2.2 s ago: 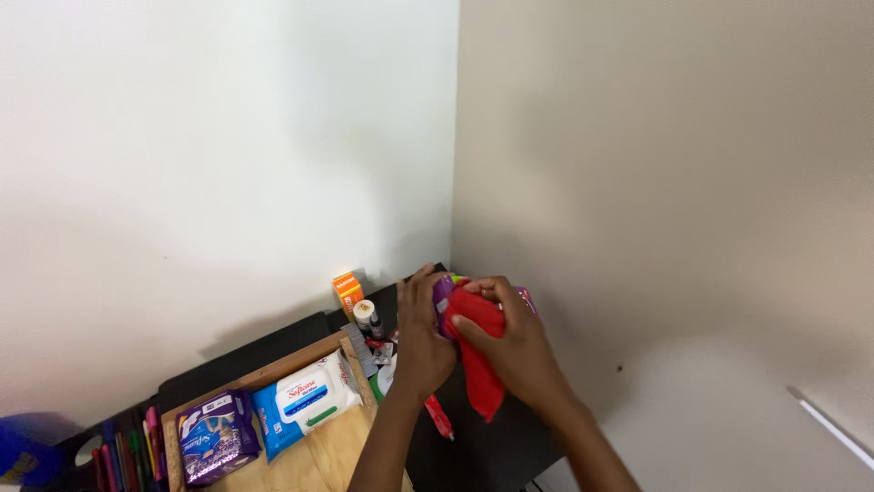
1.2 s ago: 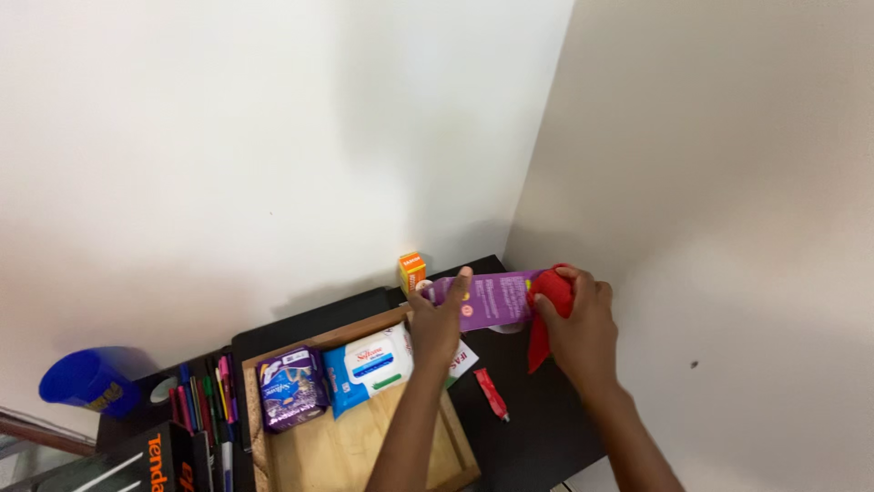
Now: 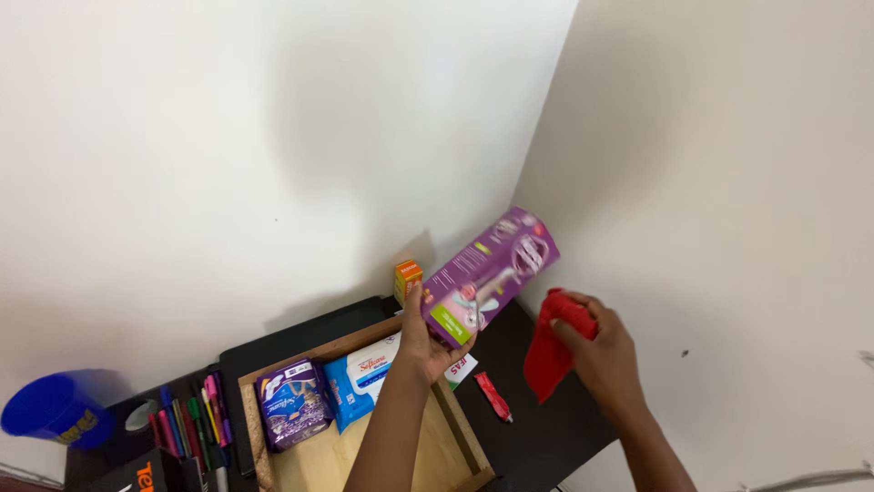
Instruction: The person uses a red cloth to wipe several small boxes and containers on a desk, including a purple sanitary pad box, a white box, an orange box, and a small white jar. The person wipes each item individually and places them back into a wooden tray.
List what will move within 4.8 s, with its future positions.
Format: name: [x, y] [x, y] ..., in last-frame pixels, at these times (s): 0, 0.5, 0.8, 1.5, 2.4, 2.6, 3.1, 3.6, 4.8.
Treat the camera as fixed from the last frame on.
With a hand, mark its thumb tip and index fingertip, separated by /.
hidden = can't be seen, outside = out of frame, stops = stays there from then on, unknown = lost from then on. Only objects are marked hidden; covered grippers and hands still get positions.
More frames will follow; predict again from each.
red cloth: [556, 342] [503, 370] [502, 373] [538, 324] [533, 342] [502, 346] [461, 367] [477, 371] [491, 369]
purple Velvex sanitary pad box: [488, 277] [494, 269] [494, 291] [499, 308] [500, 323] [499, 317] [486, 294] [473, 296] [484, 308]
left hand: [417, 283]/[453, 297] [436, 297]/[473, 309] [442, 285]/[476, 297] [432, 299]/[463, 303] [428, 307]/[457, 313] [428, 302]/[458, 307] [415, 296]/[447, 298] [404, 293]/[440, 293] [429, 301]/[458, 309]
right hand: [556, 321]/[567, 303] [515, 328]/[522, 307] [514, 334]/[517, 308] [522, 335]/[547, 303] [525, 345]/[544, 317] [493, 363]/[503, 332] [471, 348]/[460, 314] [474, 369]/[463, 333] [490, 348]/[498, 332]

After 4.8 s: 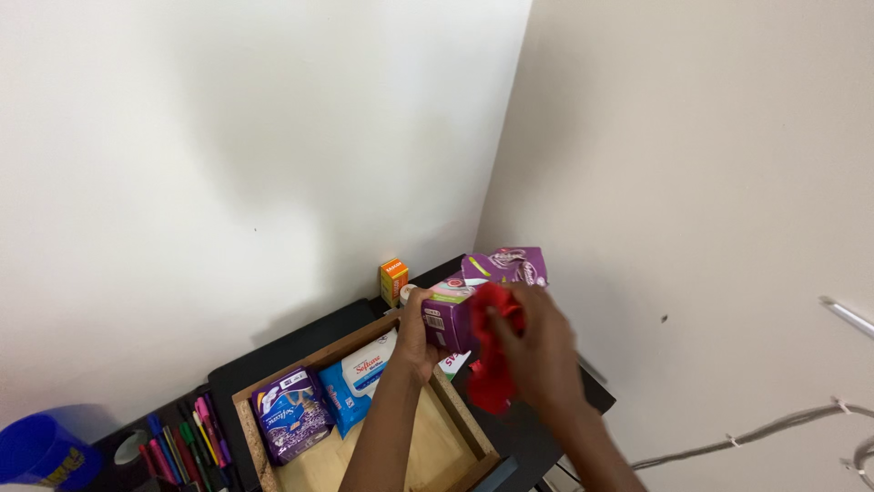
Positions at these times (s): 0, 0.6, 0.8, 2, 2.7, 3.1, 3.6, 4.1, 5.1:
red cloth: [494, 339] [500, 364] [501, 370] [533, 280] [497, 444] [486, 464] stops
purple Velvex sanitary pad box: [478, 290] [468, 286] [475, 281] [470, 339] [411, 418] [395, 439] [391, 440] [374, 449] [367, 463]
left hand: [427, 289]/[454, 295] [406, 290]/[430, 290] [419, 296]/[432, 287] [451, 305]/[463, 332] [405, 383]/[398, 382] [386, 415]/[387, 411] [371, 426]/[368, 428] [347, 452]/[348, 445] outside/[319, 485]
right hand: [491, 319]/[496, 304] [506, 310]/[502, 320] [503, 309]/[501, 320] [526, 277]/[543, 257] [490, 415]/[493, 398] [480, 443]/[491, 422] [478, 444]/[488, 427] [477, 448]/[484, 432] [477, 449]/[484, 433]

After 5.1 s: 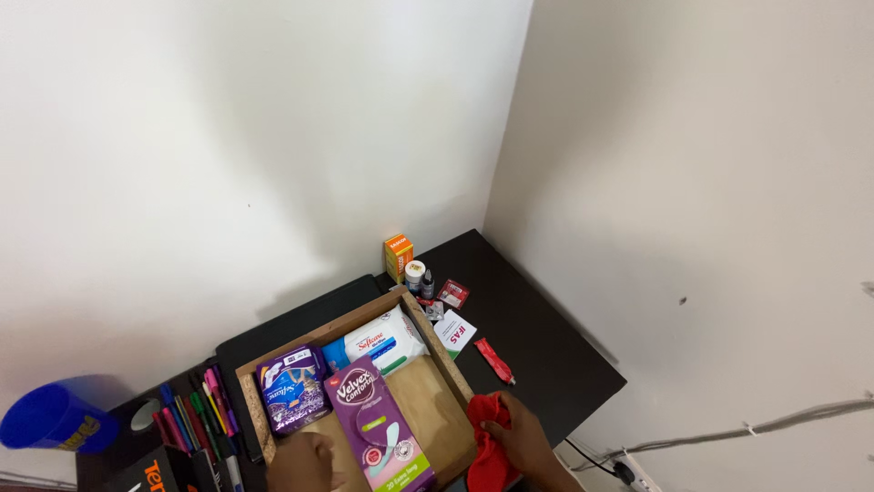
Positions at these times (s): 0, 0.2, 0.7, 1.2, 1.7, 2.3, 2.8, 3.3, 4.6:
red cloth: [488, 440] [485, 439] [486, 439] [488, 437] [492, 440] [491, 440] [491, 441] [456, 409] [465, 380]
purple Velvex sanitary pad box: [378, 429] [377, 425] [389, 423] [338, 453] [366, 434] [376, 455] [386, 470] [394, 462] [382, 470]
left hand: [335, 456]/[333, 448] [363, 445]/[347, 443] [375, 428]/[377, 444] [364, 431]/[368, 442] [346, 433]/[353, 436] [350, 436]/[354, 439] [359, 463]/[359, 466] [387, 473]/[399, 425] [422, 396]/[423, 369]
right hand: [482, 421]/[491, 405] [480, 419]/[490, 401] [482, 423]/[490, 406] [484, 419]/[494, 402] [488, 419]/[497, 402] [484, 425]/[494, 412] [487, 422]/[497, 405] [453, 383]/[457, 364] [458, 376]/[467, 357]

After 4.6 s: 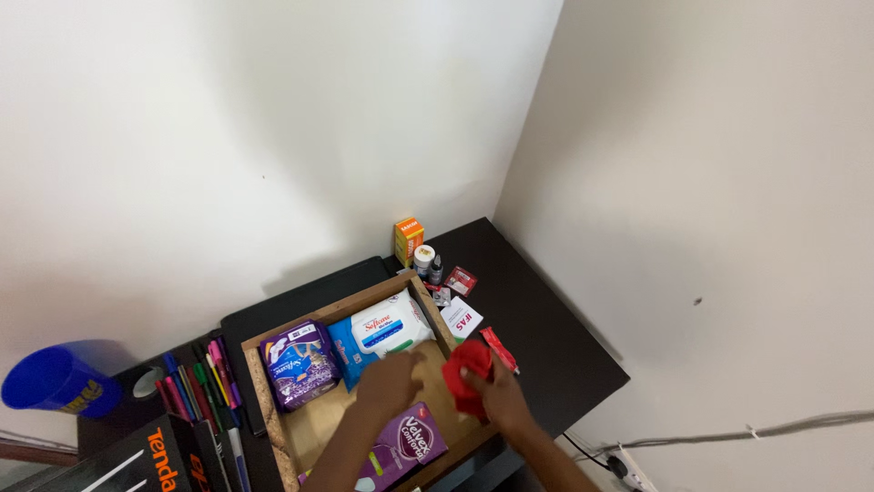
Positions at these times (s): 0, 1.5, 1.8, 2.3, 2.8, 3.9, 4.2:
red cloth: [467, 374] [540, 306] [558, 307] [604, 316] [664, 309] [620, 389] [618, 382]
left hand: [423, 389]/[425, 362] [398, 295]/[405, 290] [409, 302]/[416, 297] [443, 311]/[449, 307] [516, 315]/[518, 306] [622, 348]/[610, 361] [607, 352]/[571, 348]
right hand: [461, 370]/[470, 352] [559, 293]/[535, 287] [578, 295]/[554, 291] [628, 311]/[602, 302] [712, 291]/[651, 286] [691, 339]/[639, 327] [675, 354]/[651, 328]

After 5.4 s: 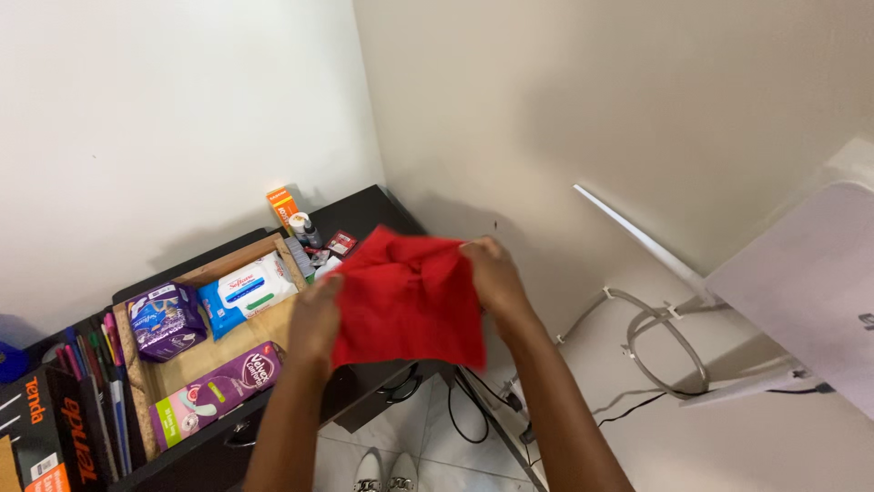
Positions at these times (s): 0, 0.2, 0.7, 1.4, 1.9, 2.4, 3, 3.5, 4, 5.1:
red cloth: [407, 301] [395, 291] [389, 290] [363, 284] [346, 275] [301, 265] [315, 257] [386, 265] [416, 251] [425, 202]
left hand: [334, 274]/[338, 280] [293, 277]/[308, 282] [274, 284]/[296, 293] [276, 273]/[268, 275] [302, 260]/[281, 237] [308, 253]/[289, 230] [304, 239]/[308, 213] [232, 220]/[253, 211] [249, 224]/[263, 215] [268, 237]/[278, 233]
right hand: [467, 248]/[461, 257] [491, 234]/[483, 244] [481, 233]/[470, 226] [453, 240]/[466, 252] [395, 228]/[393, 239] [326, 223]/[314, 245] [335, 236]/[312, 243] [399, 244]/[403, 252] [430, 231]/[440, 243] [435, 174]/[432, 184]

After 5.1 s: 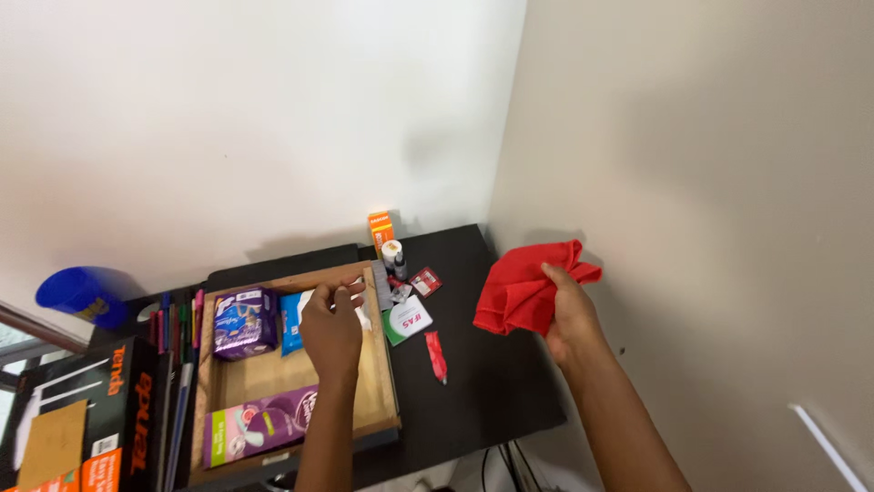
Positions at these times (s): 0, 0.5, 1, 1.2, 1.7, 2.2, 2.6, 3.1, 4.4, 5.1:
red cloth: [526, 287] [520, 270] [494, 274] [494, 270] [503, 272] [507, 272] [509, 271] [504, 270] [480, 274] [452, 319]
flat white and green IFAS box: [406, 320] [406, 320] [406, 320] [406, 320] [425, 326] [450, 346] [444, 339] [447, 330] [458, 231] [425, 266]
left hand: [341, 288]/[353, 282] [420, 272]/[418, 273] [416, 332]/[407, 314] [420, 345]/[412, 319] [432, 361]/[423, 337] [441, 361]/[451, 348] [452, 382]/[455, 366] [440, 345]/[450, 337] [440, 248]/[476, 253] [406, 283]/[456, 276]
right hand: [549, 262]/[539, 265] [534, 249]/[528, 261] [505, 249]/[504, 265] [506, 245]/[505, 261] [514, 248]/[518, 270] [519, 248]/[525, 270] [521, 246]/[525, 267] [515, 245]/[517, 263] [456, 295]/[461, 275] [430, 330]/[451, 281]

